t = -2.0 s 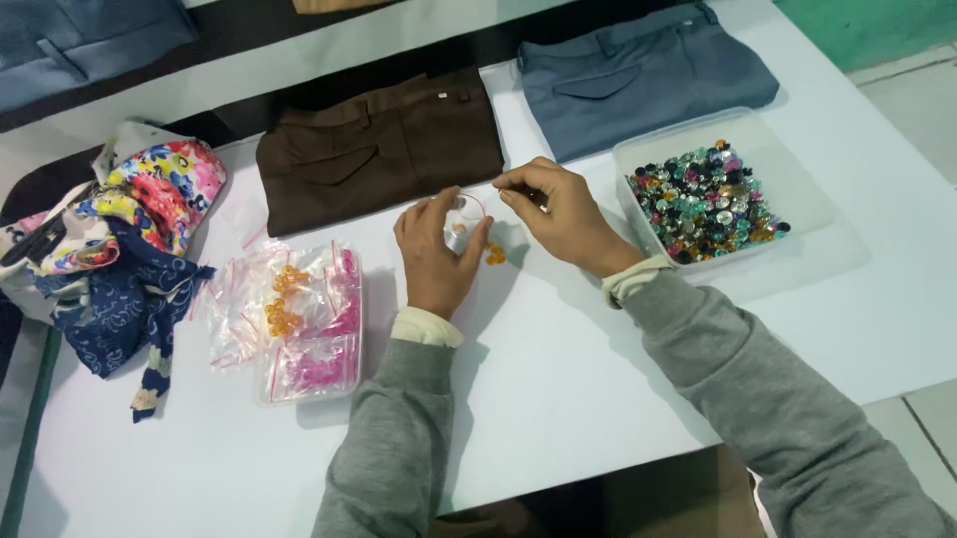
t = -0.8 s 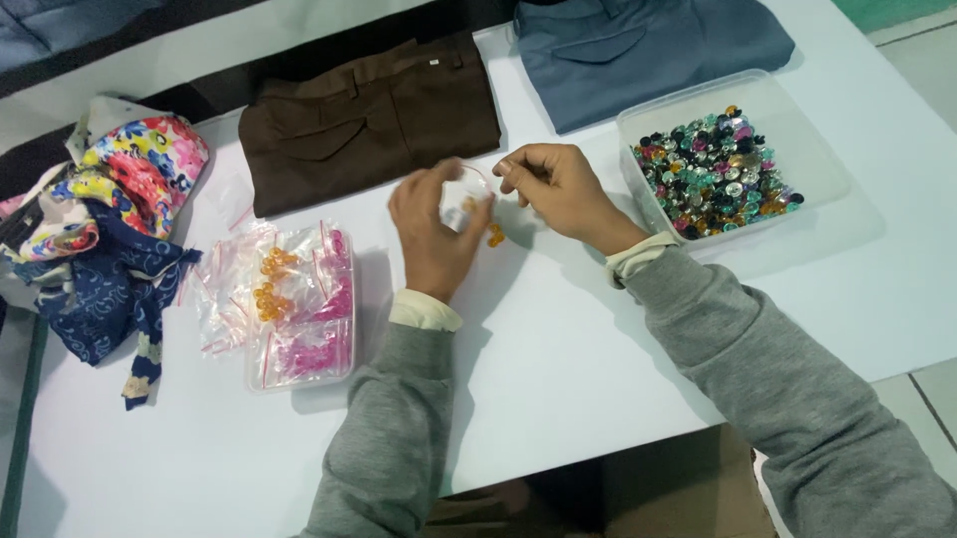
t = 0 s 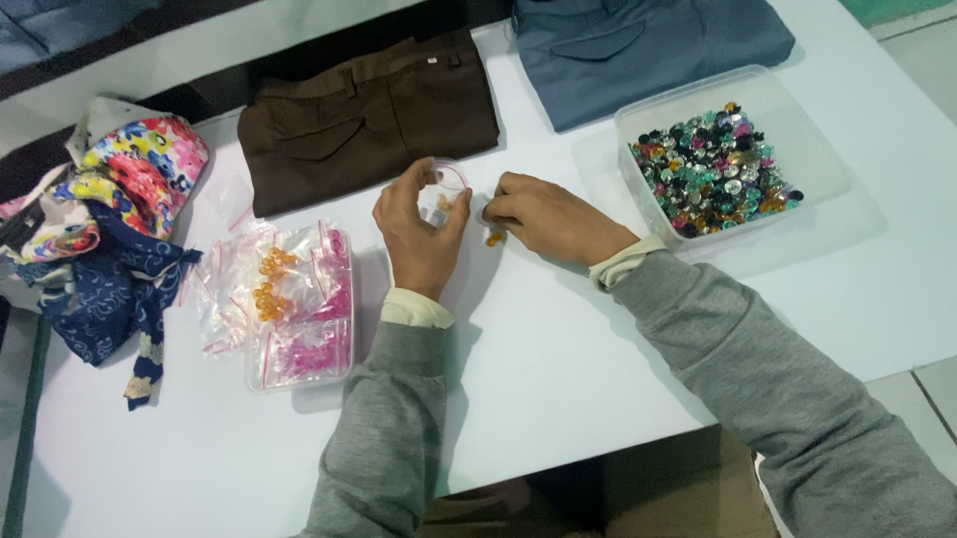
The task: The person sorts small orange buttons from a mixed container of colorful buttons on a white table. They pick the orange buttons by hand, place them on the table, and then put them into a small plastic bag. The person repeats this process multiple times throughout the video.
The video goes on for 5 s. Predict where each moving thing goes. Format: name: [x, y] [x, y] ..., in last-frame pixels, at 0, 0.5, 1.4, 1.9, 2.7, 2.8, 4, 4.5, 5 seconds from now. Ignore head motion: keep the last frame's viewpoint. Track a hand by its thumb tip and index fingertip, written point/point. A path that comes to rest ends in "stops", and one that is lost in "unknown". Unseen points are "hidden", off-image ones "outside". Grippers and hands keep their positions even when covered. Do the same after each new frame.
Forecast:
small clear zip bag: [443, 199] [474, 206] [450, 203] [483, 209] [525, 244] [526, 252] [488, 213] [488, 204] [516, 224]
small orange button: [490, 242] [490, 242] [503, 214] [499, 178] hidden hidden hidden hidden hidden
left hand: [467, 193]/[431, 163] [495, 209]/[465, 167] [475, 197]/[439, 165] [504, 213]/[482, 169] [506, 222]/[502, 212] [509, 229]/[498, 228] [479, 213]/[473, 217] [475, 212]/[473, 211] [503, 224]/[505, 212]
right hand: [502, 222]/[487, 225] [495, 183]/[470, 176] [501, 220]/[504, 215] [506, 184]/[499, 177] [516, 195]/[515, 206] [511, 203]/[507, 210] [511, 219]/[507, 217] [518, 214]/[503, 202] [521, 211]/[495, 174]

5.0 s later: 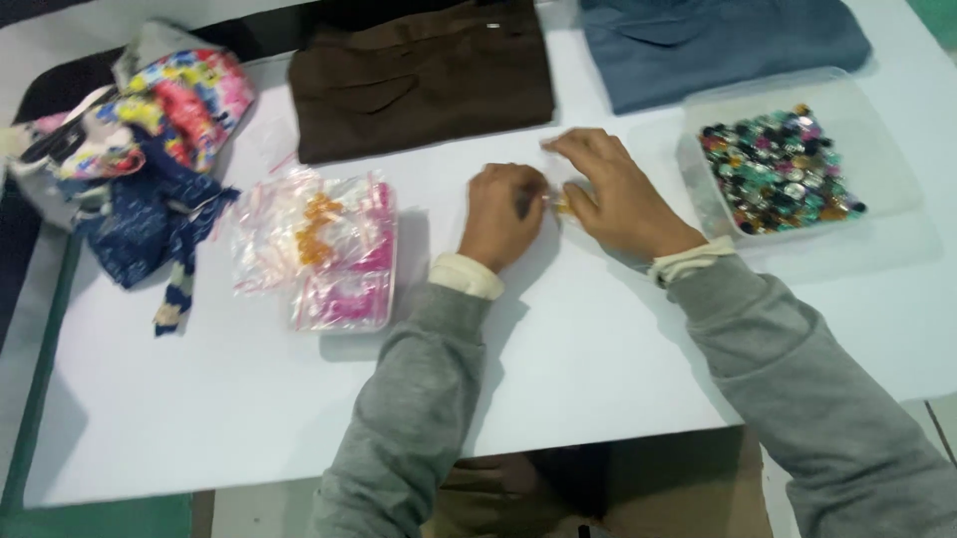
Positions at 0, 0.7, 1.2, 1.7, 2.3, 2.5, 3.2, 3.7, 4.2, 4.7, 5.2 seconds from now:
small clear zip bag: [555, 200] [561, 226] [575, 177] [553, 201] [350, 271] [325, 276] stops
left hand: [541, 200]/[545, 187] [560, 195]/[554, 166] [550, 192]/[554, 178] [532, 220]/[511, 192] [312, 291]/[267, 250] [298, 288]/[256, 254] [295, 326]/[241, 304] [303, 364]/[312, 376] [513, 400]/[487, 340] [613, 309]/[559, 244] [653, 165]/[607, 125]
right hand: [565, 186]/[545, 145] [566, 203]/[567, 198] [589, 161]/[596, 167] [576, 209]/[583, 219] [371, 287]/[385, 272] [341, 293]/[347, 271] [415, 317]/[444, 252] [500, 380]/[531, 307] [531, 378]/[554, 312] [689, 379]/[663, 321] [719, 150]/[719, 153]

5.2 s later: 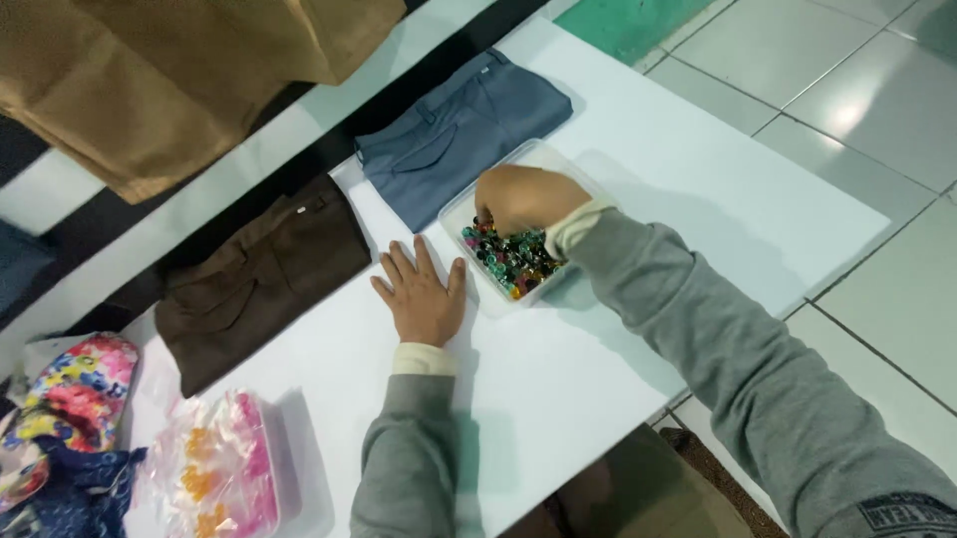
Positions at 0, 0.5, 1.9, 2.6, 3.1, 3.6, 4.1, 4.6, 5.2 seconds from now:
left hand: [460, 259]/[416, 241] [443, 254]/[425, 229] [488, 236]/[505, 240] [464, 211]/[475, 199] [465, 210]/[477, 199] [470, 216]/[478, 206] [470, 221]/[475, 212] stops
right hand: [496, 228]/[498, 229] [494, 204]/[508, 214] [524, 164]/[528, 177] [518, 199]/[506, 188] [516, 188]/[508, 179] [512, 192]/[510, 193] [519, 177]/[516, 177] [509, 189]/[506, 188] [521, 185]/[511, 188]

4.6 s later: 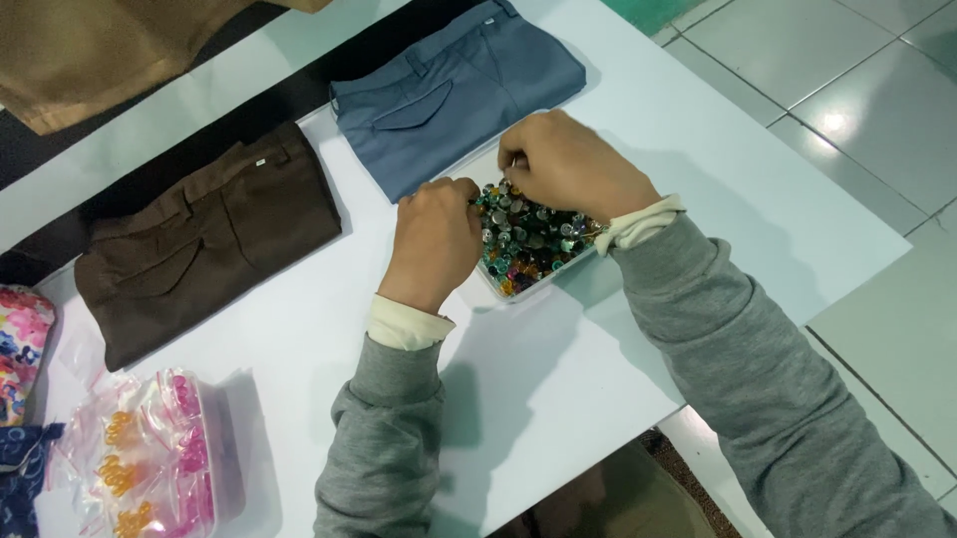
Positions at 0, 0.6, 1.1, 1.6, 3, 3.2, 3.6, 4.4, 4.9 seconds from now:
left hand: [468, 212]/[472, 204] [464, 208]/[473, 200] [466, 209]/[472, 201] [482, 201]/[479, 179] [479, 189]/[476, 170] [481, 188]/[478, 170] [497, 184]/[489, 165] [473, 181]/[476, 169] [476, 176]/[479, 159]
right hand: [514, 176]/[509, 175] [526, 172]/[514, 174] [518, 177]/[515, 180] [487, 175]/[470, 150] [512, 183]/[497, 173] [528, 181]/[526, 189] [492, 154]/[507, 165] [532, 184]/[526, 189] [496, 163]/[490, 161]

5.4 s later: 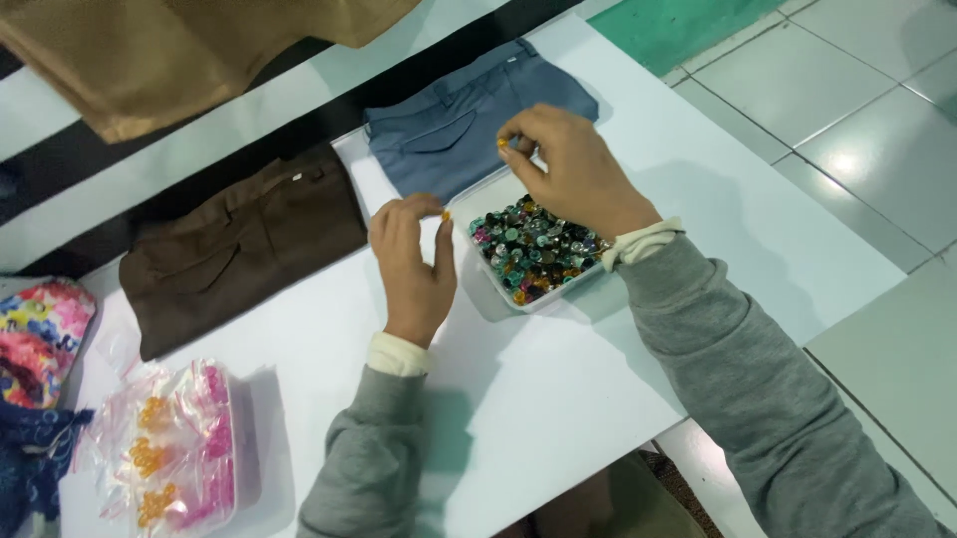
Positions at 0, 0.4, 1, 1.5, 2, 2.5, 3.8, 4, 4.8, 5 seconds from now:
small orange button: [446, 217] [351, 314] [351, 319] [358, 317] hidden hidden [364, 315] stops
small orange button: [502, 143] [445, 227] [377, 302] stops
left hand: [445, 219]/[444, 213] [357, 316]/[349, 310] [361, 321]/[353, 315] [361, 320]/[355, 304] [328, 319]/[342, 367] [377, 332]/[369, 378] [523, 277]/[527, 276] [526, 262]/[528, 254] [488, 234]/[506, 223] [494, 233]/[511, 216]
right hand: [504, 150]/[499, 141] [423, 251]/[428, 232] [365, 317]/[358, 307] [375, 317]/[366, 302] [367, 340]/[393, 344] [527, 167]/[545, 187] [543, 182]/[551, 211] [563, 191]/[572, 216] [550, 221]/[557, 220] [541, 203]/[541, 214]

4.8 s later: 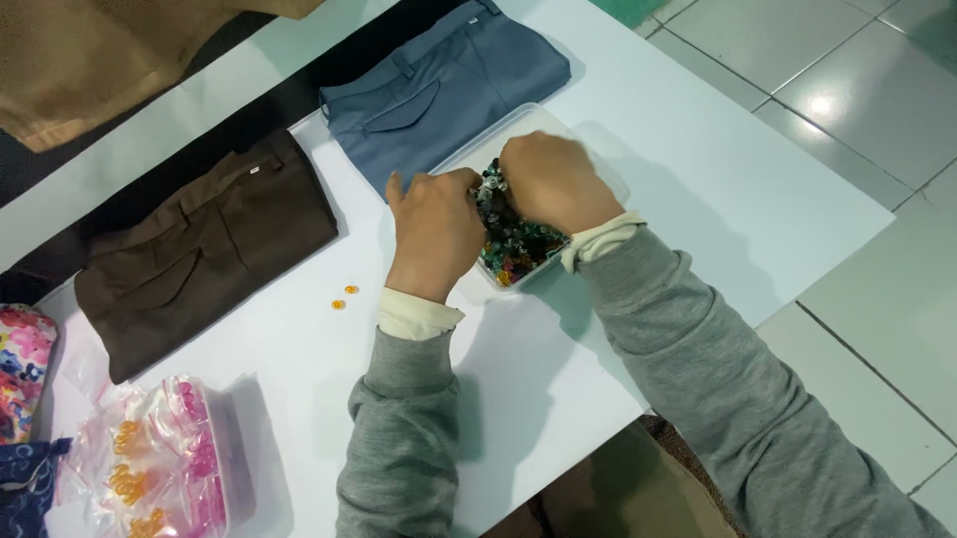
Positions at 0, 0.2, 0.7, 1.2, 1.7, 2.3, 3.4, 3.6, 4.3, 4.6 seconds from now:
left hand: [458, 208]/[476, 195] [464, 207]/[480, 187] [467, 217]/[486, 199] [451, 210]/[470, 192] [470, 191]/[481, 176] [469, 192]/[476, 176] [469, 190]/[476, 177] [469, 190]/[476, 177] [454, 195]/[468, 178] [480, 214]/[490, 206]
right hand: [521, 188]/[529, 187] [510, 170]/[511, 182] [536, 194]/[530, 203] [530, 193]/[525, 199] [517, 163]/[511, 173] [522, 155]/[520, 164] [519, 166]/[513, 177] [523, 183]/[524, 189] [509, 213]/[514, 220] [524, 160]/[527, 175]

